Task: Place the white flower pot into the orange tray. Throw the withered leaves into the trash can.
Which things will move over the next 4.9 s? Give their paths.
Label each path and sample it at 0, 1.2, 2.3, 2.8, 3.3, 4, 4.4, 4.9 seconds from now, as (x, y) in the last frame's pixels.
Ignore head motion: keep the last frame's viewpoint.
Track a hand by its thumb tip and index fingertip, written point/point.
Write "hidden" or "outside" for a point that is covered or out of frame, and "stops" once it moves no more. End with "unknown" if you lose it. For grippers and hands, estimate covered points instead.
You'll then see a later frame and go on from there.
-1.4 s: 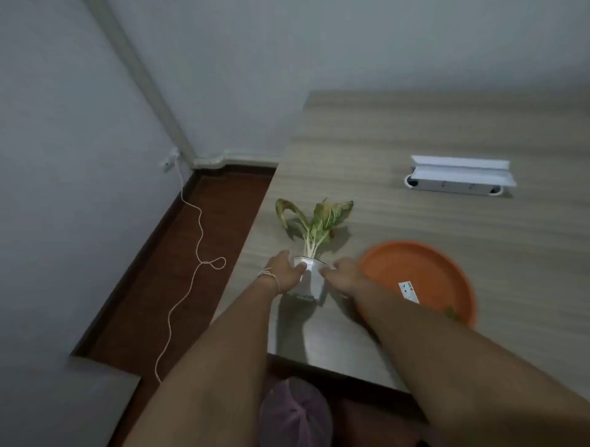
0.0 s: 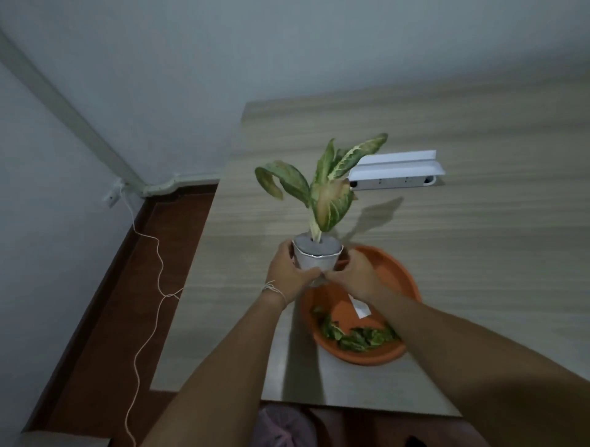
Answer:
white flower pot with leafy plant: (317, 251) (355, 277) stops
handful of withered leaves: (343, 336) (343, 336) hidden hidden (345, 312) (330, 325) (292, 337) (221, 379)
left hand: (325, 272)/(305, 245) (359, 297)/(340, 266) (331, 329)/(328, 312) unknown
right hand: (324, 276)/(327, 253) (359, 297)/(362, 273) (332, 337)/(337, 328) unknown

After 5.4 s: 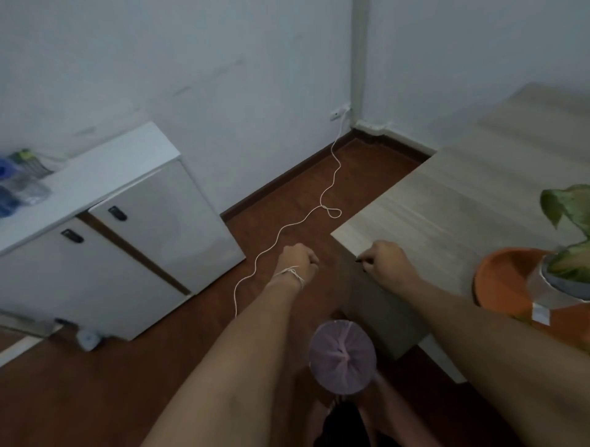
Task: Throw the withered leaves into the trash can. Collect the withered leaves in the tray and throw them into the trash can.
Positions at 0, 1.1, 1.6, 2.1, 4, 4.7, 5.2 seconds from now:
handful of withered leaves: (360, 261) (351, 349) (351, 353) (344, 357) stops
handful of withered leaves: (561, 349) (561, 349) (561, 349) (561, 349) (561, 349) (542, 341) (525, 338)
left hand: (314, 268)/(319, 266) (330, 340)/(332, 338) (330, 346)/(331, 344) (328, 342)/(329, 345) unknown
right hand: (366, 262)/(359, 258) (350, 341)/(345, 340) (347, 346)/(344, 345) (349, 339)/(346, 338) unknown

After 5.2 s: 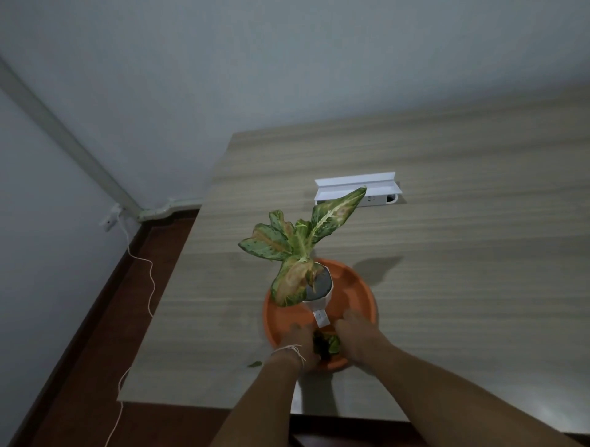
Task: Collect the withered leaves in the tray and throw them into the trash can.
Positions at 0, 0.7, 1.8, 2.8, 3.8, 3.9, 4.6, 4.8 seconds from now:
handful of withered leaves: (327, 344) (327, 335) (275, 357) outside outside outside stops
left hand: (317, 356)/(313, 329) (307, 337)/(313, 338) (221, 393)/(223, 390) outside outside outside outside (166, 438)/(166, 434)
right hand: (342, 339)/(337, 328) (345, 326)/(340, 331) (285, 353)/(277, 358) outside outside outside outside/(167, 440) (200, 400)/(200, 387)

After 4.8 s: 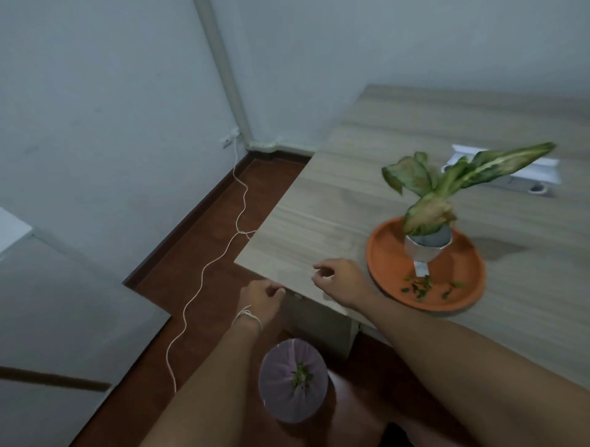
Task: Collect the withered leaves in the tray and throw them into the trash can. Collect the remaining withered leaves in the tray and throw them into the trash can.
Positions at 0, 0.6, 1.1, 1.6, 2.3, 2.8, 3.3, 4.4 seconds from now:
small withered leaf scraps: (420, 286) (420, 286) (420, 286) (420, 286) (419, 288) (416, 287) (444, 276) (389, 276)
left hand: (284, 291)/(282, 290) (357, 275)/(353, 273) (349, 283)/(346, 286) (353, 274)/(349, 278) (410, 293)/(412, 273) (419, 288)/(411, 286) (398, 266)/(397, 268) (271, 299)/(272, 295)
right hand: (316, 277)/(314, 270) (455, 283)/(458, 284) (449, 302)/(447, 297) (445, 297)/(442, 286) (428, 291)/(425, 278) (417, 292)/(420, 293) (454, 272)/(447, 277) (392, 280)/(394, 286)

